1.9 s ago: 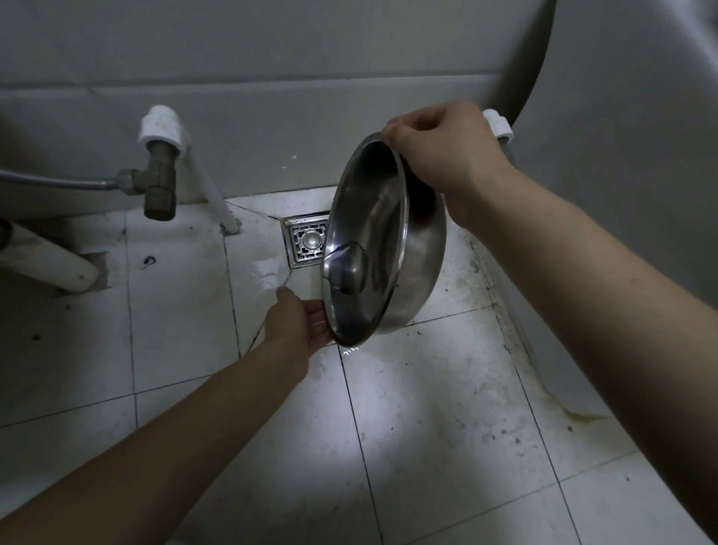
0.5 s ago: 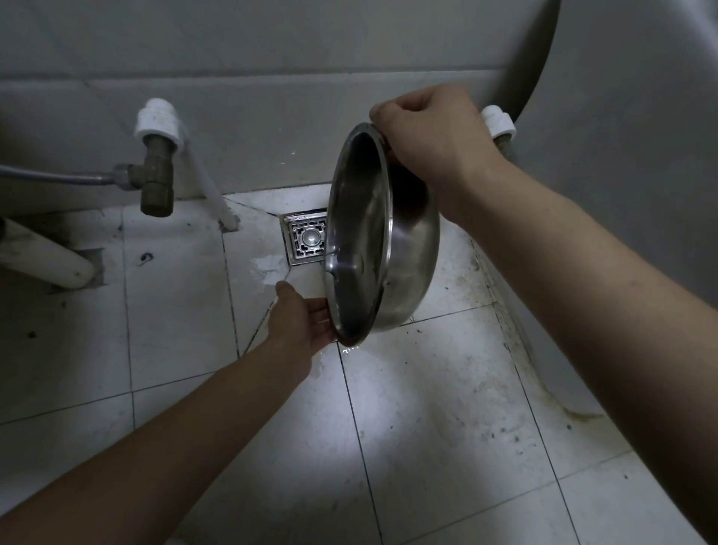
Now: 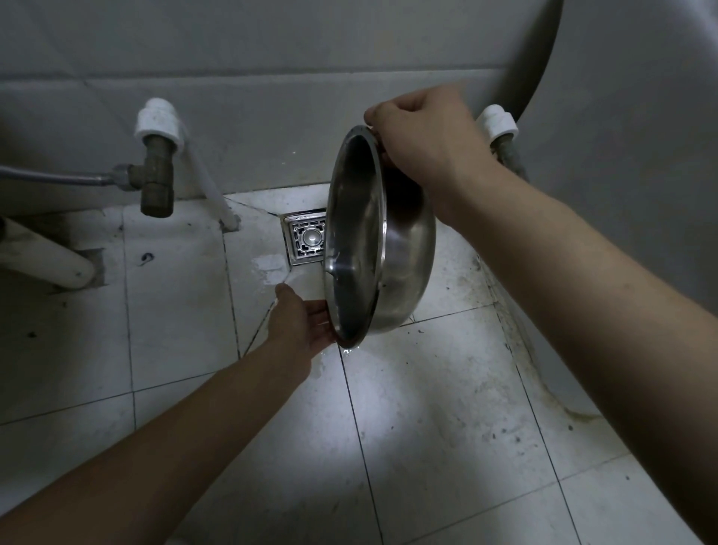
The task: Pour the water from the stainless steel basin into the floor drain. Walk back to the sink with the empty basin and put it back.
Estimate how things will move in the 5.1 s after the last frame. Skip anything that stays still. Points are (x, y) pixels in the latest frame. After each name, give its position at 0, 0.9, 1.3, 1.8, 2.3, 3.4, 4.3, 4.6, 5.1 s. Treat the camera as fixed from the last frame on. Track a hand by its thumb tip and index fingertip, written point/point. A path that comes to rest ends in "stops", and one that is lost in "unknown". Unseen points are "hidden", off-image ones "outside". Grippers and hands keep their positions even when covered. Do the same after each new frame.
stainless steel basin: (379, 236) (381, 237) (383, 239) (381, 239) (378, 241) (369, 229) (362, 193) (371, 170) (389, 143)
left hand: (285, 283)/(335, 308) (291, 284)/(341, 310) (291, 285)/(340, 310) (295, 283)/(344, 311) (298, 284)/(348, 312) (301, 283)/(319, 301) (249, 236)/(247, 228) (234, 192)/(232, 185) (215, 116)/(208, 108)
right hand: (381, 108)/(379, 128) (368, 122)/(358, 131) (364, 119)/(357, 127) (351, 110)/(354, 121) (341, 114)/(350, 119) (368, 106)/(360, 106) (477, 118)/(454, 116) (502, 109)/(482, 107) (524, 104)/(527, 99)

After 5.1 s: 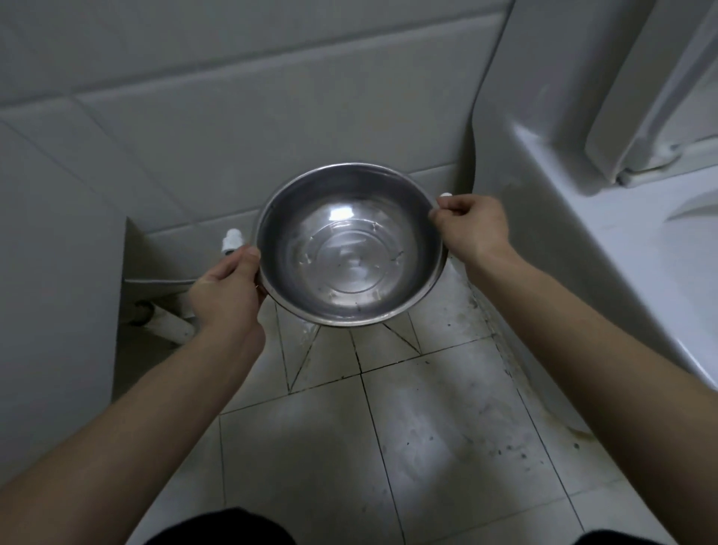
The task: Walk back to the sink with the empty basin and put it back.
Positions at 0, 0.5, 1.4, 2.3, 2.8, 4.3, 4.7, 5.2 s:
stainless steel basin: (351, 246) (373, 208) hidden hidden hidden hidden hidden hidden
left hand: (259, 250)/(256, 245) (242, 193)/(240, 197) unknown
right hand: (434, 209)/(431, 209) (498, 180)/(487, 175) unknown

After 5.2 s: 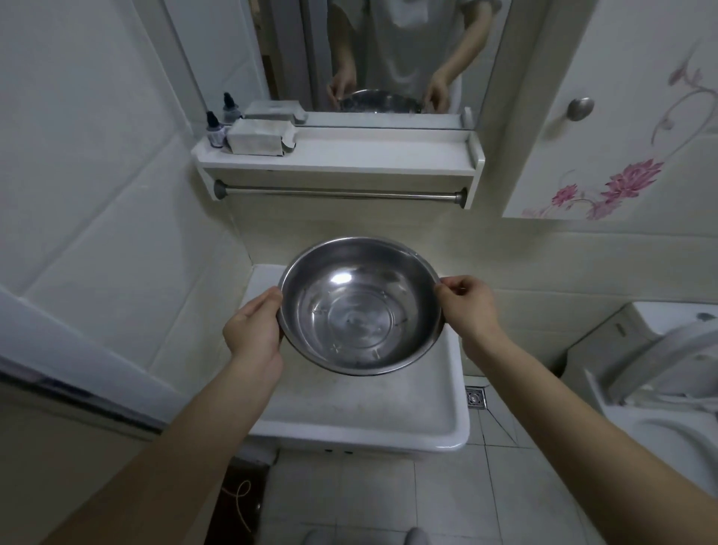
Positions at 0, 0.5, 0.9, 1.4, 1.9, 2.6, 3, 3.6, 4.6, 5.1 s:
stainless steel basin: (360, 307) (328, 313) (336, 314) (340, 342) (333, 356) stops
left hand: (285, 294)/(278, 290) (260, 291)/(258, 287) (271, 298)/(268, 294) (280, 329)/(277, 325) (277, 343)/(273, 339) (283, 350)/(280, 347) (287, 347)/(284, 345) (292, 352)/(290, 349) (294, 355)/(292, 354) (294, 358)/(292, 354)
right hand: (436, 285)/(431, 292) (408, 303)/(406, 306) (410, 301)/(409, 305) (405, 327)/(404, 334) (395, 344)/(396, 351) (389, 355)/(391, 360) (387, 350)/(388, 354) (384, 351)/(386, 353) stops

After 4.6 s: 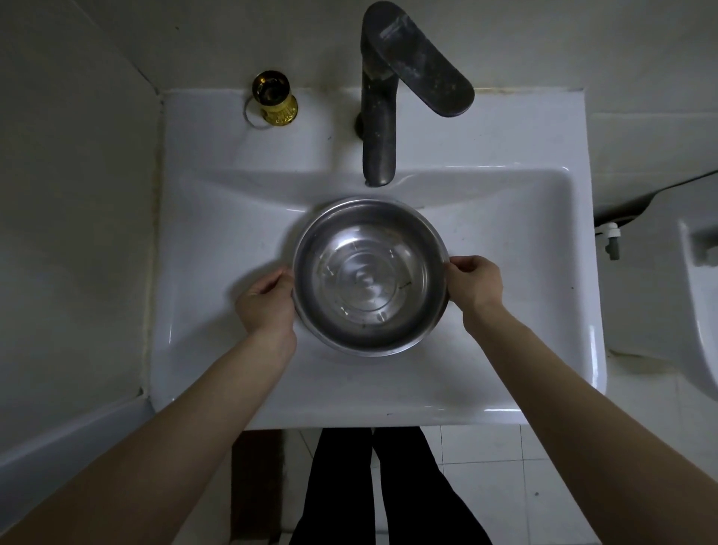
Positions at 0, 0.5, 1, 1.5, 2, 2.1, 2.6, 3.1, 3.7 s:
left hand: (294, 277)/(289, 273) (293, 278)/(288, 270) (290, 274)/(286, 266) (290, 278)/(287, 269) (291, 278)/(289, 272) (291, 276)/(287, 269) (289, 273)/(285, 267) (285, 271)/(293, 271) (277, 245)/(273, 233)
right hand: (445, 262)/(445, 262) (441, 262)/(441, 261) (440, 263)/(440, 263) (442, 265)/(434, 264) (442, 263)/(435, 264) (443, 263)/(435, 265) (441, 265)/(434, 269) (441, 266)/(433, 269) (444, 255)/(455, 244)

